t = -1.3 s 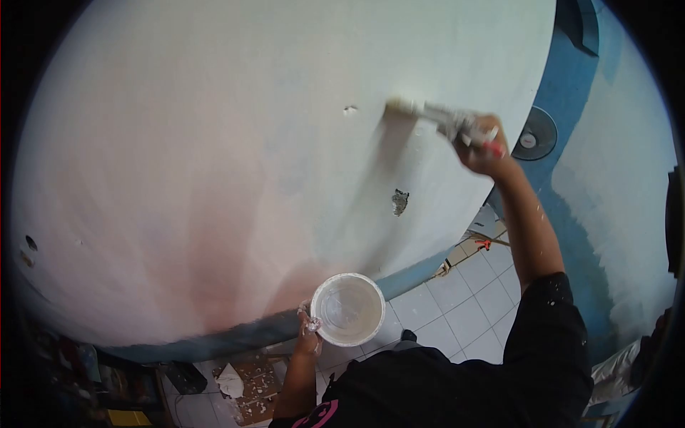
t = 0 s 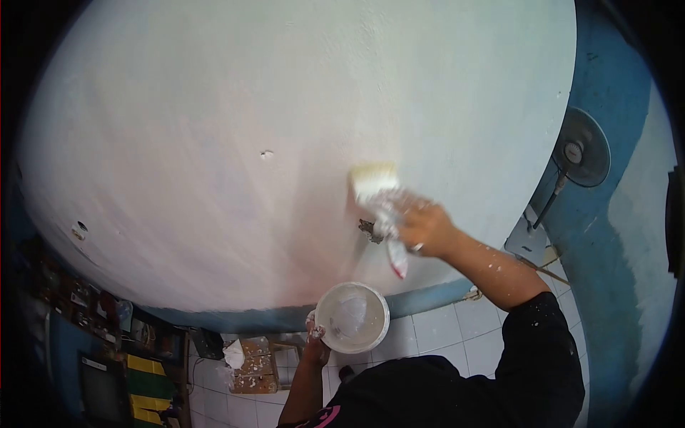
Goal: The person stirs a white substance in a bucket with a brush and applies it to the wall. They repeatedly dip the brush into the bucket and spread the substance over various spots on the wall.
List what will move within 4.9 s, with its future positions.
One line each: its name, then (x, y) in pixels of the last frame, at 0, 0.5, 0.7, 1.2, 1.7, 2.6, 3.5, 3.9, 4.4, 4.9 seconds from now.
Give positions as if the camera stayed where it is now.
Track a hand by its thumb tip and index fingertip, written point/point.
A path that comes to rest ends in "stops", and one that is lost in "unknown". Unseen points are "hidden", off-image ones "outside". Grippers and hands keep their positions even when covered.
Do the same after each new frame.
wide paintbrush with red-tipped handle: (382, 208) (355, 222) (349, 216) (357, 270) (349, 242) (446, 221) (442, 215) (416, 269) (288, 302) (278, 319)
white plastic paint bucket: (351, 317) (335, 316) (323, 318) (312, 327) (310, 318) (333, 322) (335, 312) (324, 302) (297, 302) (279, 310)
left hand: (322, 326)/(322, 310) (302, 322)/(309, 307) (287, 322)/(295, 306) (283, 327)/(290, 312) (280, 318)/(289, 304) (303, 330)/(314, 317) (306, 314)/(314, 304) (297, 303)/(297, 285) (276, 308)/(274, 287) (261, 316)/(261, 293)
right hand: (389, 231)/(382, 226) (360, 243)/(345, 236) (359, 242)/(339, 229) (367, 293)/(355, 285) (359, 253)/(351, 254) (445, 229)/(449, 231) (442, 216)/(451, 217) (419, 274)/(427, 269) (291, 308)/(287, 300) (282, 326)/(278, 315)

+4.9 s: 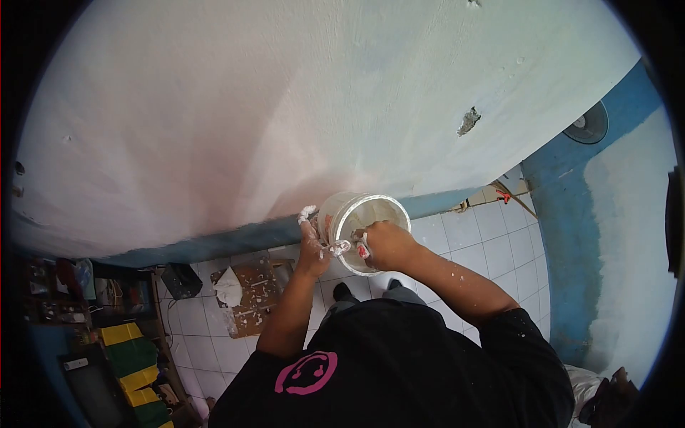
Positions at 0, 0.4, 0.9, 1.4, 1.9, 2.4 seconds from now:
wide paintbrush with red-tipped handle: (362, 244) (397, 255) (435, 268) (380, 303) (266, 351) (249, 363)
white plastic paint bucket: (364, 231) (391, 247) (433, 258) (373, 293) (263, 337) (248, 346)
left hand: (344, 245)/(317, 210) (375, 262)/(340, 226) (425, 277)/(379, 231) (358, 315)/(322, 274) (246, 352)/(227, 318) (235, 362)/(216, 330)
right hand: (372, 253)/(359, 239) (405, 265)/(395, 250) (447, 282)/(435, 271) (398, 315)/(380, 308) (280, 362)/(268, 355) (261, 372)/(253, 366)

